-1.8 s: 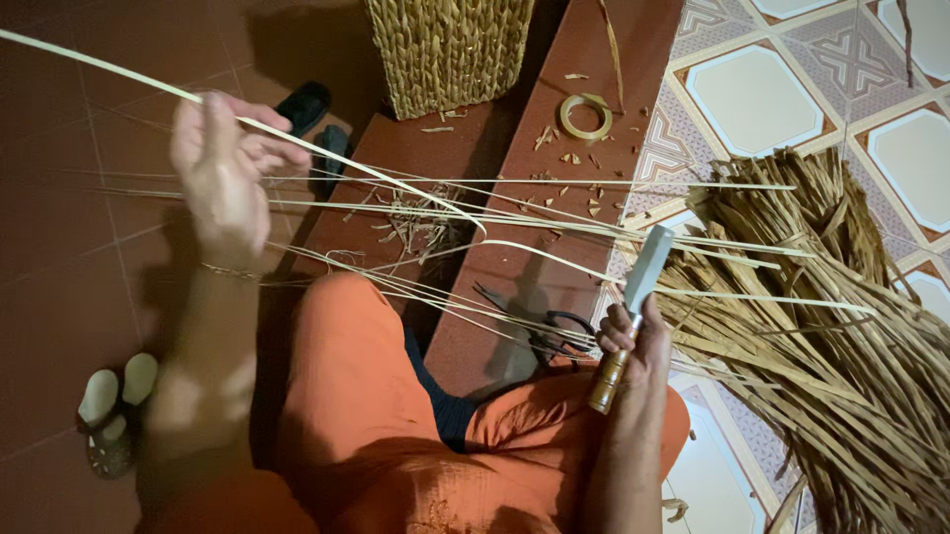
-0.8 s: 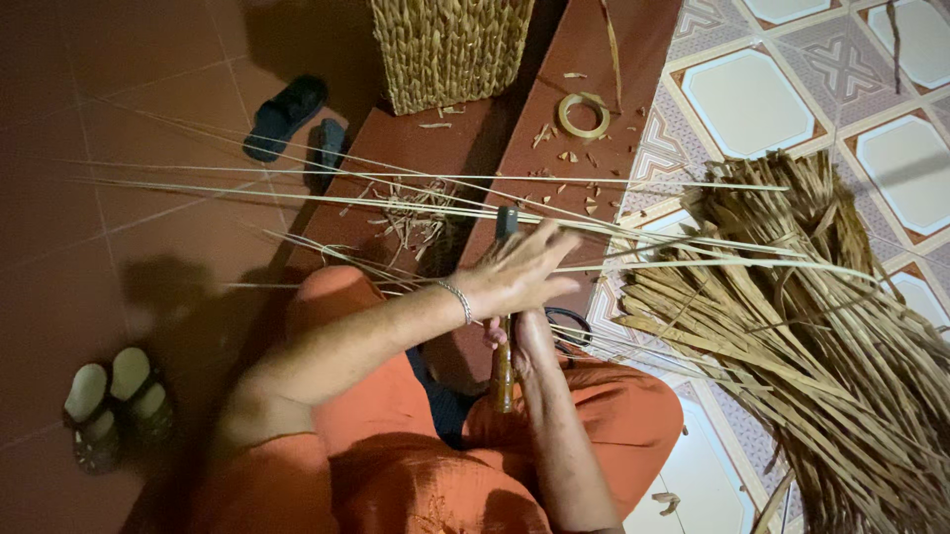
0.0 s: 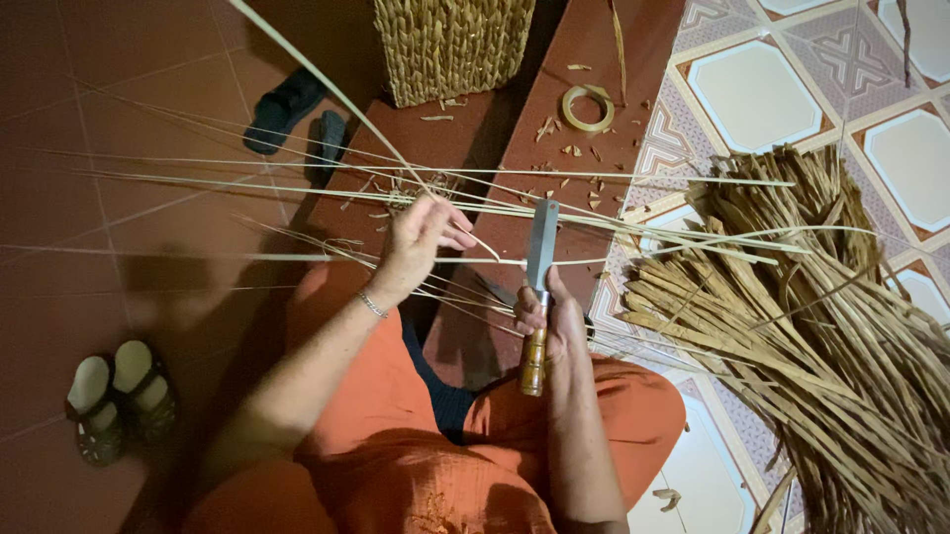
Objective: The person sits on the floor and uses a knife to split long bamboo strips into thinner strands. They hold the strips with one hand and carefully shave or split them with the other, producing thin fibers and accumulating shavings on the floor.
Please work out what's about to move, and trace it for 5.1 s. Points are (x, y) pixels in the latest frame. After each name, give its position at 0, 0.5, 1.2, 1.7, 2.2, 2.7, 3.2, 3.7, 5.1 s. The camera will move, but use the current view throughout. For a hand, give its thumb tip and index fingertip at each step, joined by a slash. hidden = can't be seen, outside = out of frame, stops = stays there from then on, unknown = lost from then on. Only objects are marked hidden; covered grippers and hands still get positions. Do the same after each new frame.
wooden-handled knife: (539, 298) (550, 300) (579, 324) (585, 311) (519, 315) (514, 321) (527, 324) (518, 330) (527, 324)
long thin bamboo strip: (497, 260) (505, 260) (507, 243) (496, 262) (493, 289) (488, 295) (489, 298) (488, 303) (472, 293)
left hand: (446, 205)/(459, 217) (488, 261)/(484, 251) (473, 253)/(472, 258) (472, 269)/(470, 274) (475, 289)/(470, 294) (482, 297)/(476, 302) (476, 300)/(473, 304) (476, 305)/(467, 310) (431, 298)/(429, 298)
right hand: (557, 266)/(528, 269) (573, 266)/(539, 270) (616, 304)/(574, 281) (616, 283)/(572, 259) (540, 284)/(486, 293) (537, 294)/(492, 297) (548, 297)/(501, 295) (543, 308)/(492, 309) (553, 300)/(505, 285)

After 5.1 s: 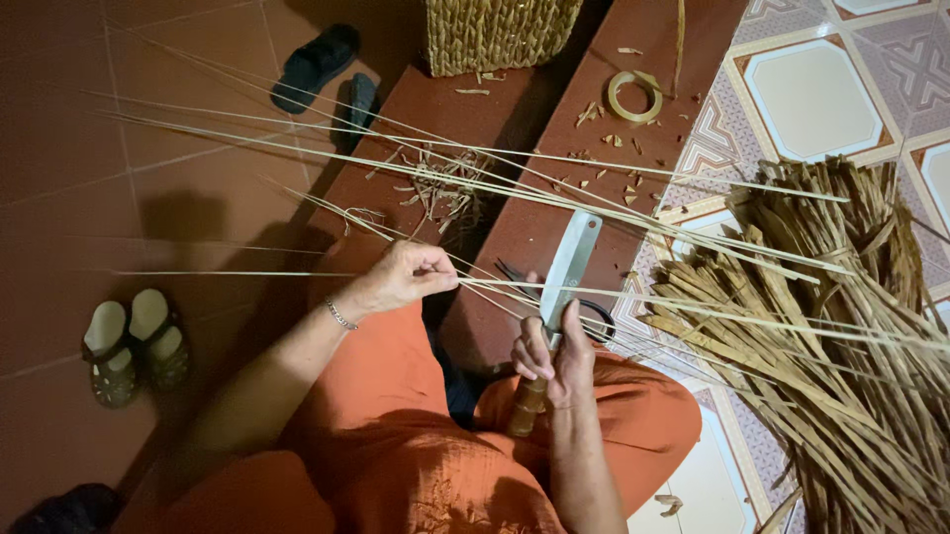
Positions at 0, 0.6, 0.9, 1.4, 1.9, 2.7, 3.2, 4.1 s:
wooden-handled knife: (552, 322) (500, 337) (533, 329) (509, 334) (514, 329) (524, 329) (497, 338) (502, 339)
left hand: (453, 284)/(451, 284) (483, 305)/(474, 308) (463, 286)/(448, 291) (478, 292)/(462, 300) (474, 291)/(458, 299) (450, 287)/(439, 288) (481, 300)/(462, 304) (477, 299)/(460, 305)
right hand: (582, 300)/(533, 280) (521, 311)/(488, 307) (557, 302)/(516, 283) (530, 304)/(488, 295) (538, 300)/(496, 292) (544, 299)/(502, 283) (518, 308)/(484, 308) (523, 307)/(488, 305)

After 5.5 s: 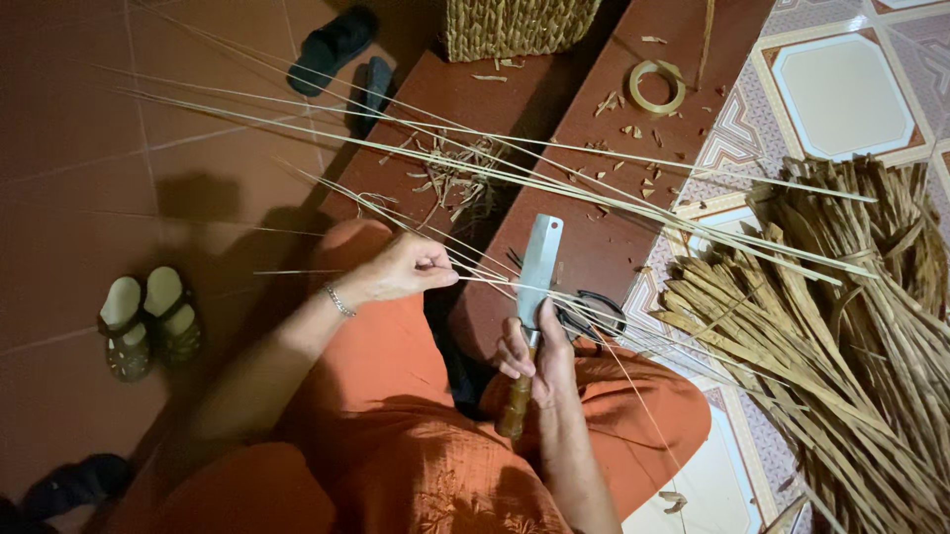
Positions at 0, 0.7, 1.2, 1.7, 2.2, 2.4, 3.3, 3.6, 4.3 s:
wooden-handled knife: (528, 326) (507, 330) (505, 319) (478, 358) (561, 368) (560, 370) (539, 325) (531, 326) (536, 346)
long thin bamboo strip: (497, 282) (524, 293) (574, 328) (567, 325) (560, 322) (562, 335) (507, 295) (460, 281) (460, 292)
left hand: (457, 282)/(449, 281) (484, 280)/(471, 261) (577, 324)/(571, 332) (724, 262)/(710, 273) (394, 166)/(395, 161) (289, 181)/(287, 177) (418, 233)/(423, 210) (452, 268)/(450, 271) (352, 227)/(367, 209)
right hand: (548, 299)/(507, 291) (528, 299)/(492, 295) (505, 307)/(490, 319) (472, 304)/(459, 312) (583, 377)/(557, 319) (588, 362)/(559, 332) (572, 308)/(523, 287) (557, 304)/(514, 337) (578, 332)/(544, 310)

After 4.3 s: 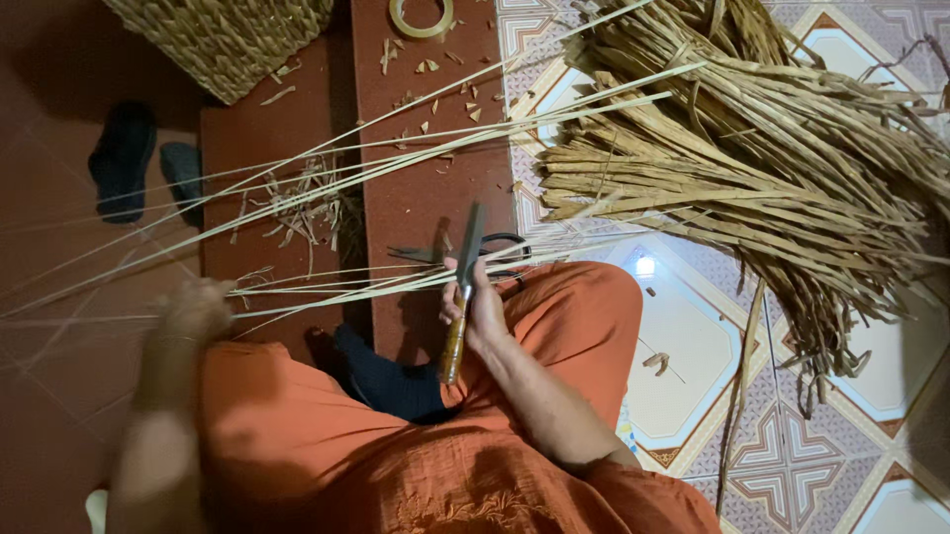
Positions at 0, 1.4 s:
wooden-handled knife: (462, 294) (510, 207)
long thin bamboo strip: (371, 294) (468, 268)
left hand: (237, 305)/(242, 279) (418, 120)/(417, 113)
right hand: (487, 258)/(450, 259) (529, 178)/(504, 185)

